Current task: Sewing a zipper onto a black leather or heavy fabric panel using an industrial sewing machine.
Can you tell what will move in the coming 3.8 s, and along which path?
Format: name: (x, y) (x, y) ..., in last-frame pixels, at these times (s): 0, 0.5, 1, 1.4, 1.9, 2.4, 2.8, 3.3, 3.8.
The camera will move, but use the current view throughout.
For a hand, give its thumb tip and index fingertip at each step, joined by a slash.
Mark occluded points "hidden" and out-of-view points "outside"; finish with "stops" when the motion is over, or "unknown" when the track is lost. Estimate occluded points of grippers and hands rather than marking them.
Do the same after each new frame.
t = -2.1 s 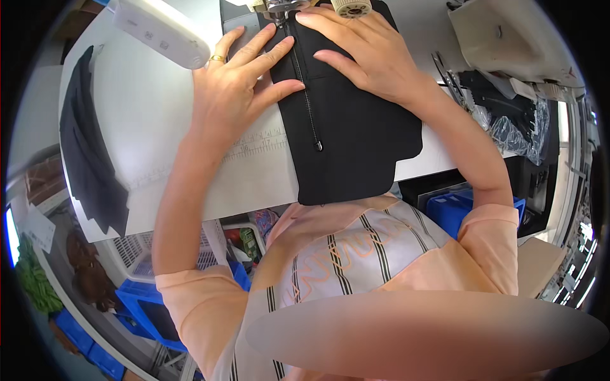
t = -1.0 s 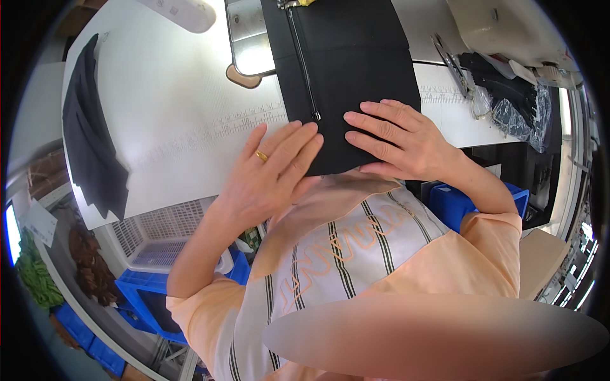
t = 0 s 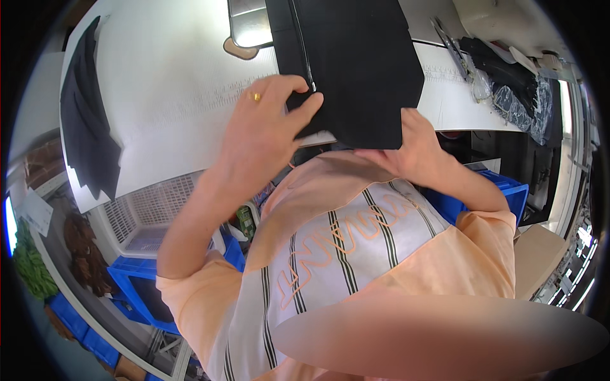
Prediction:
black fabric panel with zipper: (348, 62) (340, 66) (343, 54) (345, 49) (343, 42) (337, 11) outside outside outside
left hand: (308, 131)/(320, 105) (290, 135)/(317, 103) (321, 159)/(304, 109) (283, 62)/(287, 38) (285, 66)/(290, 33) (288, 53)/(289, 24) (291, 51)/(293, 22) (291, 37)/(290, 6) (288, 32)/(288, 9)
right hand: (358, 156)/(364, 125) (337, 43)/(310, 26) (345, 117)/(317, 93) (343, 118)/(318, 100) (343, 111)/(316, 93) (335, 72)/(308, 57) (329, 45)/(305, 30) (340, 71)/(327, 44) (322, 19)/(301, 1)

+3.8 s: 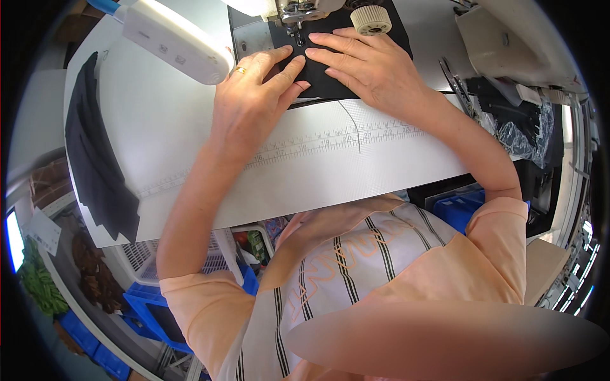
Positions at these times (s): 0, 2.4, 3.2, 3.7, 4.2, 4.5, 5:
black fabric panel with zipper: (338, 24) (335, 43) (361, 76) (356, 91) (348, 95) (347, 94) (338, 86)
left hand: (299, 85)/(299, 62) (282, 67)/(286, 49) (243, 64)/(260, 38) (302, 86)/(293, 53) (302, 87)/(292, 53) (301, 86)/(298, 54) (299, 78)/(288, 45)
right hand: (333, 69)/(311, 51) (564, 76)/(559, 63) (447, 81)/(456, 88) (307, 36)/(319, 36) (335, 58)/(314, 46) (339, 58)/(317, 45) (329, 54)/(309, 37)

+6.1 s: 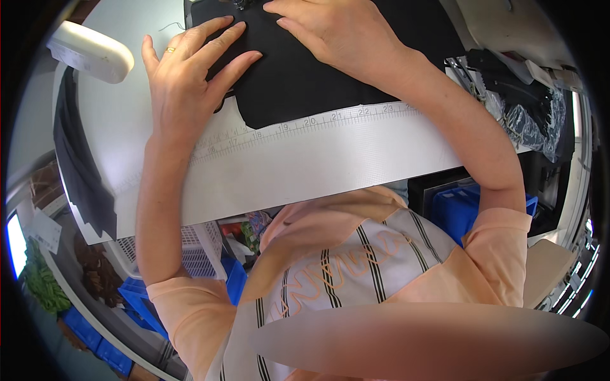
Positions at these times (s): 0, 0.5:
left hand: (243, 57)/(242, 27) (229, 32)/(219, 17)

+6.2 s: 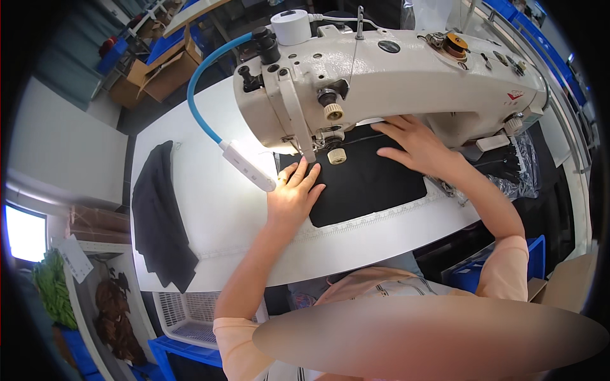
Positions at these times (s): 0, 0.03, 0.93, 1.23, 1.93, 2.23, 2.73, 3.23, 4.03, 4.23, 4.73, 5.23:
black fabric panel with zipper: (362, 176) (363, 176) (378, 283) (356, 280) (342, 278) (325, 277) (304, 254) (315, 229) (300, 263) (301, 262) (296, 259) (299, 257)
metal thread snips: (442, 185) (442, 185) (442, 185) (432, 238) (375, 164) (413, 163) (416, 157) stops
left hand: (320, 187)/(316, 166) (320, 187)/(315, 166) (370, 267)/(380, 243) (346, 275)/(348, 252) (314, 266)/(313, 249) (260, 238)/(252, 224) (228, 221)/(226, 214) (263, 211)/(253, 186) (323, 250)/(328, 248) (324, 253)/(330, 250) (323, 253)/(338, 238) (322, 244)/(335, 229)
right hand: (381, 154)/(381, 127) (378, 150)/(380, 126) (436, 264)/(434, 254) (433, 236)/(423, 225) (377, 175)/(374, 158) (410, 171)/(411, 151) (360, 230)/(367, 225) (345, 182)/(359, 183) (351, 240)/(342, 238) (347, 241)/(343, 240) (360, 240)/(368, 239) (358, 230)/(370, 231)

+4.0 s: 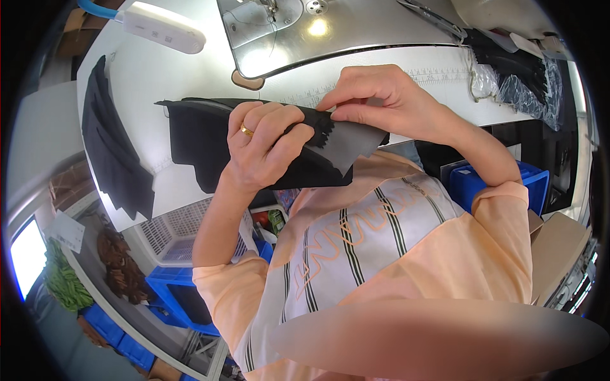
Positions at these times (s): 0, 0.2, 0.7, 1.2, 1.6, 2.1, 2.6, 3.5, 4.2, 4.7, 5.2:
black fabric panel with zipper: (267, 152) (267, 152) (261, 148) (265, 145) (274, 122) (274, 119) (276, 108) (281, 103) (169, 278) (231, 290) (195, 308)
left hand: (300, 130)/(306, 127) (301, 135)/(309, 131) (300, 135)/(320, 112) (298, 123)/(314, 99) (198, 89)/(181, 65) (190, 106)/(185, 101) (191, 100)/(186, 90) (184, 94)/(170, 77) (153, 265)/(143, 256) (241, 299)/(237, 301) (128, 159)/(124, 164)
right hand: (340, 116)/(326, 113) (334, 117)/(328, 116) (354, 115)/(366, 115) (350, 101)/(367, 104) (388, 20)/(381, 16) (341, 46)/(339, 42) (326, 27)/(322, 28) (333, 18)/(329, 27) outside (351, 3)/outside (382, 19)/(370, 9)

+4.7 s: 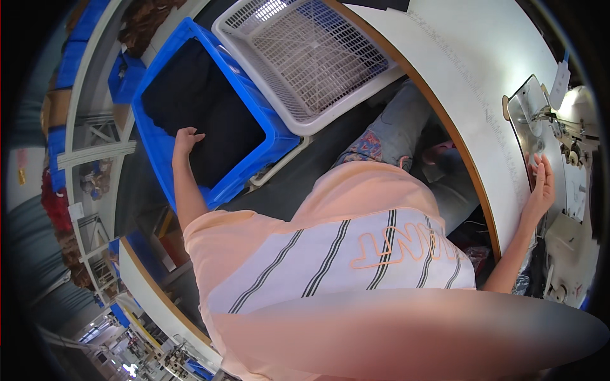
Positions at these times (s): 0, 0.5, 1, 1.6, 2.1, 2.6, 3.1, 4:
black fabric panel with zipper: (210, 119) (197, 79) stops
black fabric panel with slot: hidden outside outside (446, 41) (468, 46) (471, 45) (477, 49) (477, 49)
black rectangular lining piece: hidden hidden hidden hidden hidden (528, 329) (499, 160) (498, 170)
left hand: (201, 135)/(195, 132) outside outside (461, 66)/(457, 59) (502, 69)/(504, 54) (502, 82)/(517, 81) (459, 148)/(484, 141) (477, 139)/(490, 138)
right hand: (542, 167)/(541, 155) (537, 188)/(538, 178) (532, 187)/(535, 178) (509, 216)/(520, 210) (519, 333)/(520, 337) (522, 354)/(524, 349) (479, 204)/(504, 184) (508, 204)/(513, 204)

